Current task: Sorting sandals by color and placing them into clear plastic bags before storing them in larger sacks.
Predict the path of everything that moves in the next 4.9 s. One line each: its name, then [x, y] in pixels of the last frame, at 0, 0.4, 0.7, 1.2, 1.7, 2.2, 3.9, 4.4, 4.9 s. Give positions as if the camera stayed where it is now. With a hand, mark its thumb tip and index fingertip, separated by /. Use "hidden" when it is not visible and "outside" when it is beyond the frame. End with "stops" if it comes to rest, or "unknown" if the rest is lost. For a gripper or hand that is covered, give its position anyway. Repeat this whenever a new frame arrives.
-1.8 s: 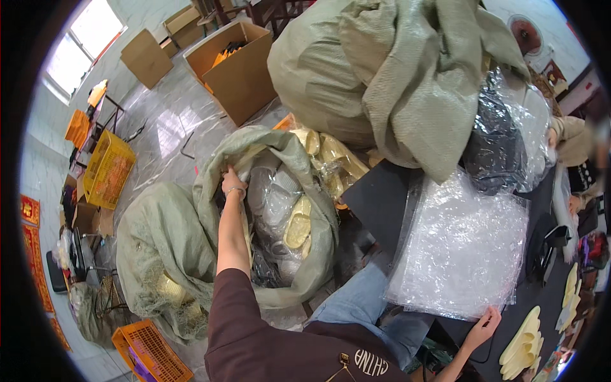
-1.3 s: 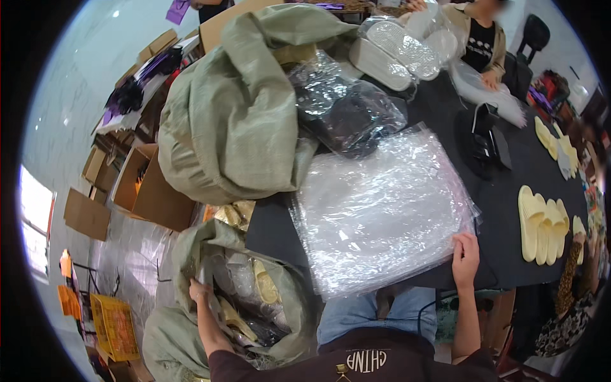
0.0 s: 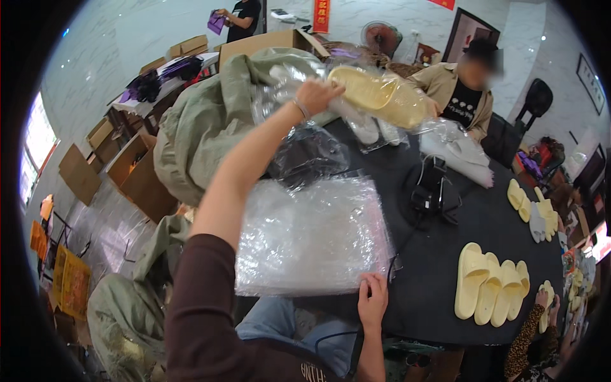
bagged yellow sandals: [372, 97] [360, 123] stops
bagged yellow sandals: [209, 281] [209, 281] [209, 281] [209, 281] [209, 281] [226, 285] [243, 99] [311, 96] [311, 96]
left hand: [325, 96]/[339, 88] [284, 154]/[302, 135] [166, 251]/[164, 245] [202, 289]/[208, 298] [196, 276]/[196, 291] [205, 289]/[207, 292] [185, 135]/[202, 122] [215, 250]/[234, 251] [211, 320]/[192, 322]
right hand: [365, 283]/[366, 277] [369, 282]/[368, 276] [374, 280]/[373, 273] [383, 279]/[384, 273] [382, 280]/[382, 275] [378, 280]/[379, 275] [369, 284]/[368, 278] [366, 280]/[366, 274] [381, 278]/[382, 270]

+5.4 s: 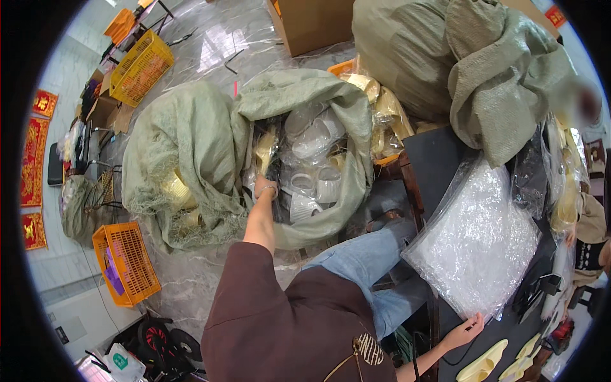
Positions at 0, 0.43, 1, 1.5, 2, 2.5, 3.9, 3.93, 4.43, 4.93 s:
bagged yellow and black sandals: [266, 155] [274, 162] [429, 26] hidden [563, 139] [557, 124] stops
bagged gray sandals: [315, 186] [315, 186] [315, 186] [315, 186] [315, 186] [315, 186] [324, 172] [323, 172] [321, 169] [320, 183]
left hand: [273, 185]/[261, 176] [266, 186]/[259, 175] [267, 205]/[368, 182] unknown

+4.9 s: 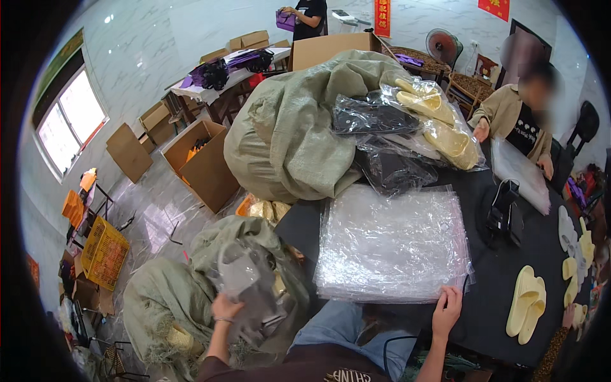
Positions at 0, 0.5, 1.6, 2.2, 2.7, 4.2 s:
bagged gray sandals: [246, 285] [258, 89] hidden hidden hidden [436, 112]
bagged yellow ribbed sandals: hidden [275, 284] [275, 284] [275, 284] [267, 287] [387, 62]
pair of white ribbed sandals: [250, 264] [250, 264] [250, 264] [250, 264] [242, 260] [343, 3]
clear plastic bag: hidden hidden hidden [258, 267] [247, 263] [342, 5]
left hand: [243, 304]/[229, 295] [203, 109]/[203, 100] [237, 282]/[238, 282] [247, 281]/[257, 284] [247, 271]/[252, 278] outside
right hand: [446, 294]/[446, 290] [444, 295]/[444, 289] [448, 292]/[447, 287] [456, 293]/[459, 287] [454, 293]/[456, 288] [447, 295]/[446, 291]

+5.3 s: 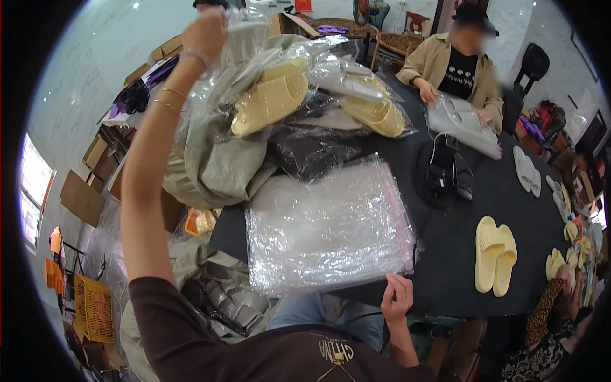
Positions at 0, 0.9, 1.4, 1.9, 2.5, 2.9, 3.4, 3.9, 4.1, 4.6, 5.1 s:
pair of white ribbed sandals: [239, 53] [361, 230] [332, 240] [332, 228] [313, 231] [322, 230] [309, 229] [448, 167] [473, 149] [280, 260] [354, 236]
clear plastic bag: [237, 57] [358, 211] [333, 229] [331, 222] [312, 222] [326, 221] [315, 222] [321, 224] [321, 227] [330, 204] [303, 226]
left hand: [220, 19]/[215, 21] [381, 224]/[389, 203] [285, 266]/[267, 247] [268, 214]/[265, 213] [242, 212]/[236, 207] [278, 247]/[271, 228] [277, 251]/[267, 232] [292, 257]/[275, 233] [292, 252]/[277, 227] [285, 250]/[285, 235] [271, 204]/[252, 189]
right hand: [390, 281]/[389, 276] [385, 226]/[379, 212] [379, 270]/[370, 260] [389, 215]/[391, 216] [388, 201]/[381, 196] [381, 234]/[370, 219] [323, 232]/[316, 211] [452, 182]/[453, 164] [487, 157]/[496, 141] [287, 237]/[283, 230] [356, 224]/[360, 210]

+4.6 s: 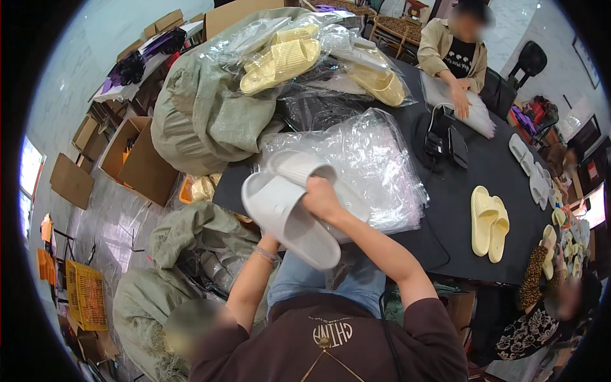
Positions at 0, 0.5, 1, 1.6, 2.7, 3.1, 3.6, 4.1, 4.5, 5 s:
pair of white ribbed sandals: [301, 205] [369, 191] [371, 194] [350, 187] [336, 196] [391, 175] [464, 230] [493, 218] [483, 224] [477, 230]
clear plastic bag: [344, 164] [318, 182] [324, 176] [324, 179] [351, 177] [339, 184] stops
left hand: [298, 205]/[299, 191] [290, 156]/[273, 141] [277, 130]/[271, 132] [296, 187]/[289, 166] [295, 188]/[289, 166] [304, 185]/[292, 163] [293, 186]/[282, 165] [300, 185]/[287, 165] [297, 183]/[284, 165] [256, 281]/[249, 278]
right hand: [306, 186]/[302, 181] [369, 182]/[374, 169] [369, 181]/[373, 172] [346, 177]/[348, 169] [334, 191]/[336, 183] [400, 158]/[403, 157] [471, 212]/[468, 209] [496, 218]/[496, 218] [485, 206]/[491, 197] [367, 214]/[363, 208]

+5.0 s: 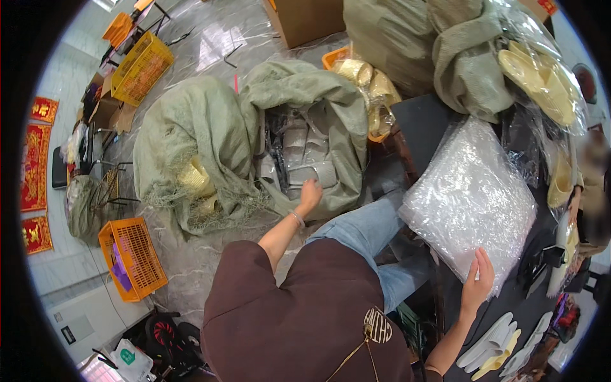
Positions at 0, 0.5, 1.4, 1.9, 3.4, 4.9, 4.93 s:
bagged gray ribbed sandals: [311, 175] [311, 175] [311, 175] [310, 164] [334, 175] [495, 228] [495, 227]
left hand: [321, 188]/[317, 179] [277, 157]/[280, 165] [280, 157]/[283, 155] [352, 163]/[353, 163] [311, 178]/[304, 175] [450, 176]/[441, 162] [446, 181]/[438, 163]
right hand: [478, 263]/[479, 254] [480, 252]/[482, 243] [470, 252]/[472, 243] [470, 252]/[473, 243] [469, 253]/[471, 244] [510, 261]/[518, 252] [509, 258]/[519, 250]

